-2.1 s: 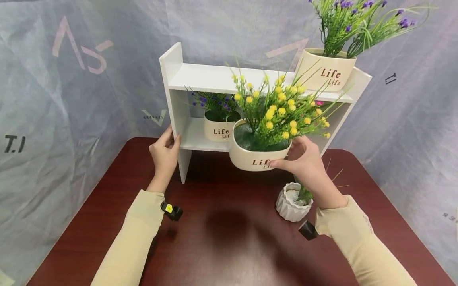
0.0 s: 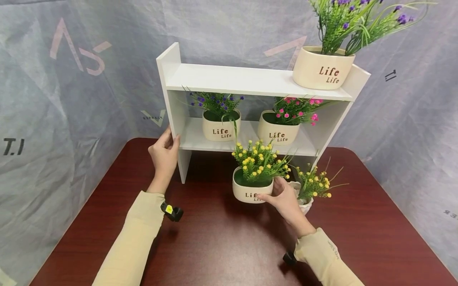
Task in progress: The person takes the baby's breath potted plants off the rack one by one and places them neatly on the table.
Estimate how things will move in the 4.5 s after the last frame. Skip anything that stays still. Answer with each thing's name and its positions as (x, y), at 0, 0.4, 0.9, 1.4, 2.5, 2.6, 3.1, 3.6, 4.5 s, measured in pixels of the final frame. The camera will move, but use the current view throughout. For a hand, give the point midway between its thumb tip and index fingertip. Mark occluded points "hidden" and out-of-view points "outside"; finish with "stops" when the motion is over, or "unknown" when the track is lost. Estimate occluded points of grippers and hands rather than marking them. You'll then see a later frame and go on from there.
cream oval pot with yellow flowers: (254, 179) (252, 181) (249, 185) (250, 187) (251, 191) (252, 192) stops
right hand: (262, 185) (260, 186) (258, 188) (259, 188) (260, 192) (260, 197) (262, 203) (265, 200) (272, 204)

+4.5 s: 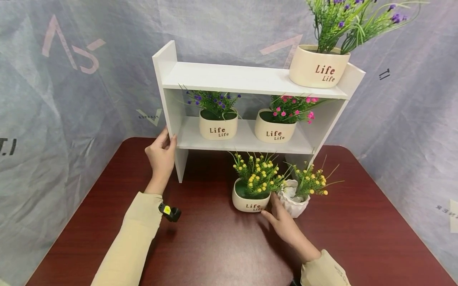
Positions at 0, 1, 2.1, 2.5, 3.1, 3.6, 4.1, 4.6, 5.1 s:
left hand: (173, 128) (172, 129) (172, 129) (172, 130) (172, 130) (169, 129) (149, 103) (218, 29) (248, 15)
right hand: (269, 202) (269, 208) (349, 113) (360, 86) (359, 77) (348, 78) stops

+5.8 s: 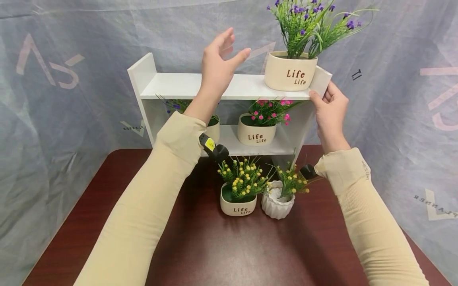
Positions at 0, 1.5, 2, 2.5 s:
left hand: (241, 38) (273, 60) (286, 68) (286, 70)

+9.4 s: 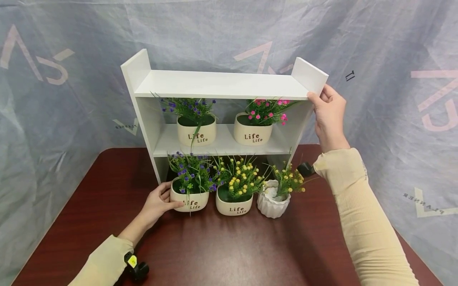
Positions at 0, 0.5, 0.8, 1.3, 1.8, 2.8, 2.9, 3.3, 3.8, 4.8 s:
left hand: (180, 193) (181, 195) (182, 197) (180, 197) (168, 192) (144, 158) (142, 154) (146, 137) (146, 128) (146, 129)

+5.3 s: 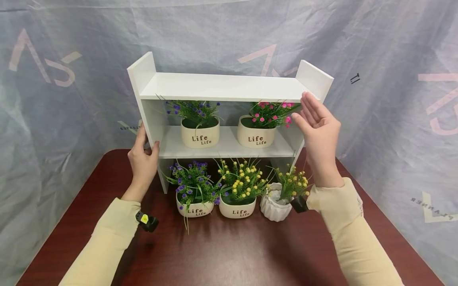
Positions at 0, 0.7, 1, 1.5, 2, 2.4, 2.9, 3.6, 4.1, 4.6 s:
cream oval pot with purple flowers: (200, 125) (200, 125) (200, 125) (200, 125) (199, 125) (199, 125) (198, 127) (198, 128) (202, 131) (207, 136)
right hand: (299, 102) (237, 123) (226, 126) (221, 125) (217, 122) (214, 121) (212, 124) (209, 126) (212, 127) (219, 130)

